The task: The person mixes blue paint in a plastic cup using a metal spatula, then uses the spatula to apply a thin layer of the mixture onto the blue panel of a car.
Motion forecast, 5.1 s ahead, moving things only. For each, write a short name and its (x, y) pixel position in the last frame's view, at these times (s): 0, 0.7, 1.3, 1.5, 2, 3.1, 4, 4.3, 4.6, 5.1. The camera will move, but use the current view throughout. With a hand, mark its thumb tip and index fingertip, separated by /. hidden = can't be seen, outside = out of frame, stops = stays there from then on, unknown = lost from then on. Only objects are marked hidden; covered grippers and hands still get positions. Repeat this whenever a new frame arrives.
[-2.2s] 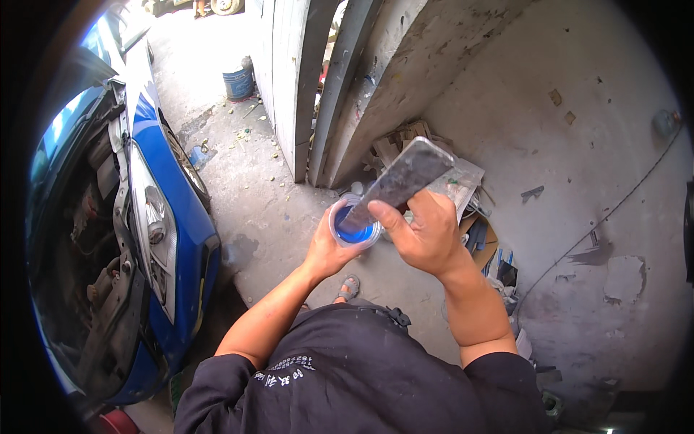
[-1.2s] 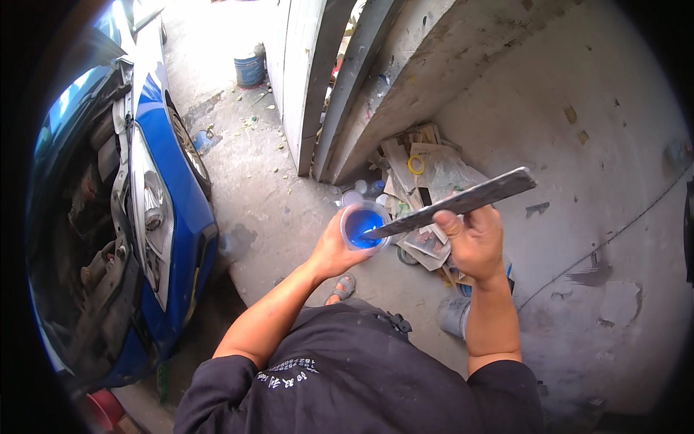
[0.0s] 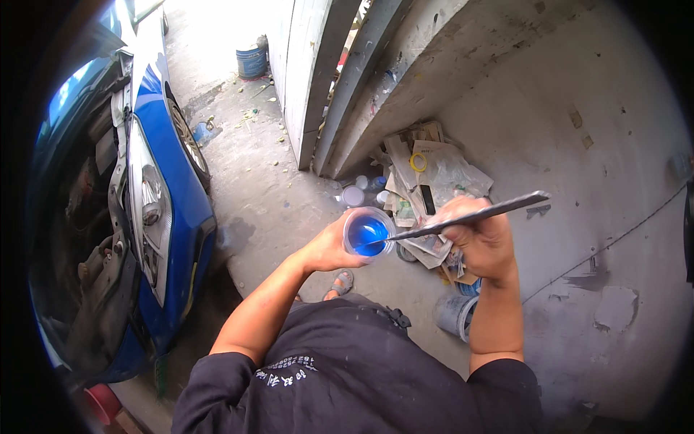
clear plastic cup of blue paint: (369, 233) (372, 236) (373, 236) (370, 237) (357, 219) (361, 228) (355, 239) (357, 245) (356, 247) (366, 234)
long paint-crusted metal spatula: (461, 220) (475, 190) (480, 193) (479, 226) (460, 216) (465, 204) (463, 222) (453, 225) (453, 228) (430, 231)
left hand: (368, 260)/(372, 211) (379, 271)/(375, 217) (383, 264)/(379, 215) (377, 259)/(373, 214) (373, 235)/(347, 197) (374, 248)/(356, 201) (364, 263)/(360, 215) (357, 277)/(366, 225) (355, 277)/(366, 228) (371, 264)/(371, 212)
right hand: (436, 232)/(439, 218) (458, 201)/(455, 195) (441, 222)/(443, 214) (460, 234)/(461, 223) (420, 224)/(428, 215) (442, 215)/(443, 209) (432, 233)/(434, 224) (431, 237)/(433, 222) (434, 243)/(435, 225) (406, 243)/(410, 226)

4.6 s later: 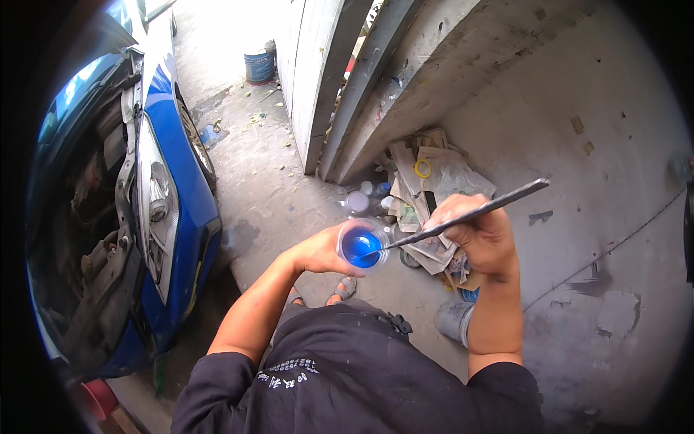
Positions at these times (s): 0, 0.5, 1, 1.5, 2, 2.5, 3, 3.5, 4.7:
clear plastic cup of blue paint: (362, 245) (372, 233) (372, 227) (373, 225) (366, 234) (347, 233) (329, 222) (292, 181) (229, 106)
long paint-crusted metal spatula: (458, 221) (436, 224) (485, 195) (436, 215) (472, 179) (424, 223) (370, 170) (362, 121) (255, 20)
left hand: (361, 275)/(373, 228) (377, 263)/(378, 212) (378, 249)/(374, 207) (382, 246)/(374, 205) (371, 263)/(375, 216) (351, 262)/(356, 213) (336, 246)/(330, 198) (310, 197)/(276, 159) (248, 107)/(212, 98)
right hand: (440, 235)/(441, 219) (413, 236)/(417, 220) (464, 204)/(466, 194) (405, 229)/(411, 217) (442, 194)/(443, 193) (395, 238)/(399, 221) (340, 196)/(336, 181) (363, 115)/(363, 112) (254, 16)/(257, 14)

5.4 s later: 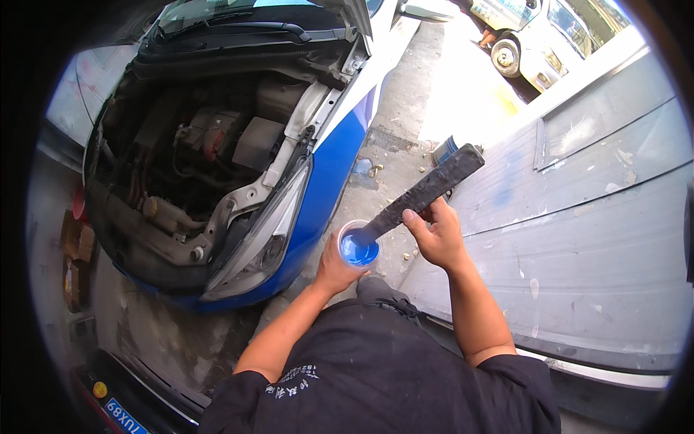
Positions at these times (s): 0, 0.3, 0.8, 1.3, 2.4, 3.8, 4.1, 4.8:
clear plastic cup of blue paint: (358, 245) (378, 196) (357, 156) (352, 137) (367, 140) (367, 139) (367, 131) (380, 101)
long paint-crusted metal spatula: (423, 194) (427, 133) (380, 90) (361, 81) (359, 83) (360, 94) (362, 86) (377, 55)
left hand: (373, 263)/(352, 225) (394, 209)/(370, 179) (373, 163)/(346, 142) (367, 140)/(335, 130) (373, 132)/(356, 142) (373, 134)/(355, 142) (375, 126)/(356, 134) (390, 99)/(368, 109)
right hand: (406, 216)/(409, 199) (417, 148)/(416, 138) (376, 105)/(375, 100) (362, 92)/(358, 89) (365, 87)/(360, 88) (362, 92)/(357, 93) (369, 85)/(360, 87) (370, 144)/(384, 154)

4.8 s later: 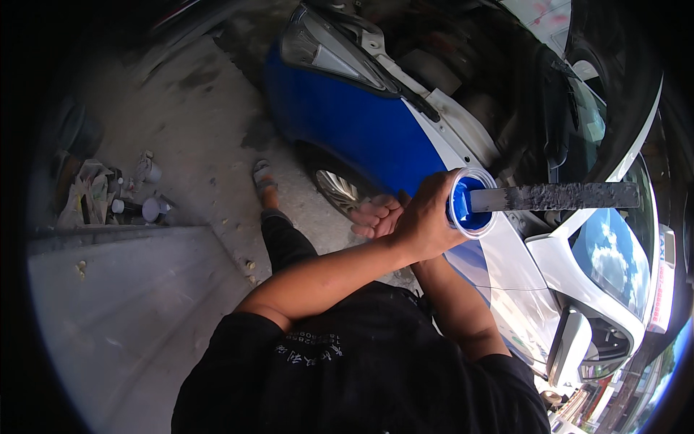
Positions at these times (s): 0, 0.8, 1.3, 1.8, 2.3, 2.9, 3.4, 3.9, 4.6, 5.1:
clear plastic cup of blue paint: (472, 203) (478, 201) (483, 208) (465, 213) (413, 218) (412, 206) (411, 203) (411, 201) (406, 182) (410, 178)
long paint-crusted metal spatula: (551, 197) (558, 196) (557, 219) (541, 223) (482, 226) (495, 206) (493, 197) (482, 207) (473, 202) (466, 207)
left hand: (472, 230)/(463, 170) (480, 228)/(471, 168) (482, 232)/(480, 171) (465, 237)/(463, 181) (419, 237)/(413, 194) (417, 223)/(412, 183) (419, 220)/(413, 181) (418, 217)/(410, 177) (415, 198)/(396, 162) (418, 194)/(399, 159)
right hand: (401, 195)/(381, 205) (406, 192)/(385, 227) (405, 192)/(376, 221) (405, 221)/(400, 207) (462, 251)/(468, 237) (494, 210)/(493, 208) (489, 203)/(489, 201) (487, 209)/(486, 206) (502, 216)/(497, 217) (492, 230)/(489, 227)

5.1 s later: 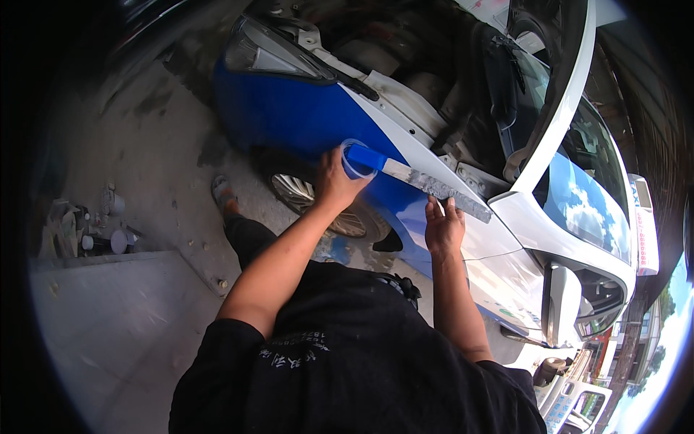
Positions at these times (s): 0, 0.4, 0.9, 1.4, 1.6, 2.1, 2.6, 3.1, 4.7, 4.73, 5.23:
clear plastic cup of blue paint: (359, 161) (369, 166) (379, 180) (391, 213) (382, 217) (292, 183) (275, 157) (318, 200) (332, 199) (332, 199) (338, 193)
long paint-crusted metal spatula: (421, 181) (424, 194) (438, 209) (463, 220) (450, 179) (301, 97) (290, 68) (303, 126) (398, 206) stops
left hand: (369, 175)/(345, 144) (380, 181)/(361, 148) (388, 197)/(372, 160) (394, 232)/(393, 194) (390, 237)/(384, 197) (304, 195)/(281, 164) (289, 171)/(263, 137) (332, 210)/(298, 187) (343, 213)/(325, 182) (344, 212)/(324, 181) (349, 205)/(326, 176)
right hand: (452, 199)/(448, 197) (452, 214)/(448, 215) (464, 225)/(460, 225) (460, 223)/(459, 222) (442, 195)/(443, 193) (360, 195)/(362, 161) (320, 143)/(316, 106) (400, 242)/(387, 216) (424, 214)/(425, 208) (425, 215)/(426, 209) (425, 224)/(426, 218)

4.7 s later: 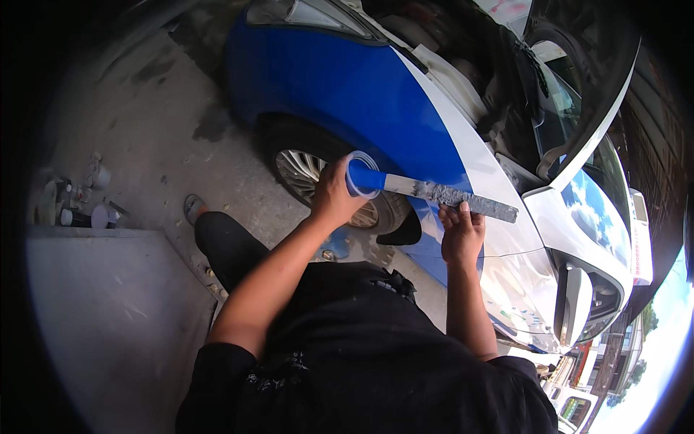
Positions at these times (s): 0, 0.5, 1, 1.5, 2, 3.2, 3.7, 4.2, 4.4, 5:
clear plastic cup of blue paint: (362, 176) (367, 170) (364, 171) (337, 170) (286, 134) (330, 150) (361, 172) (363, 172) stops
long paint-crusted metal spatula: (435, 193) (431, 195) (426, 198) (433, 169) (385, 116) (426, 149) (443, 194) (429, 204) stops
left hand: (373, 193)/(356, 154) (378, 186)/(356, 150) (376, 189)/(355, 151) (353, 189)/(331, 153) (306, 149)/(277, 118) (342, 167)/(321, 132) (372, 191)/(356, 151) (373, 191)/(356, 153) stops
right hand: (464, 204)/(463, 198) (460, 213)/(459, 208) (455, 218)/(453, 215) (423, 175)/(426, 170) (386, 118)/(387, 118) (422, 155)/(423, 151) (461, 200)/(459, 195) (454, 220)/(450, 218) stops

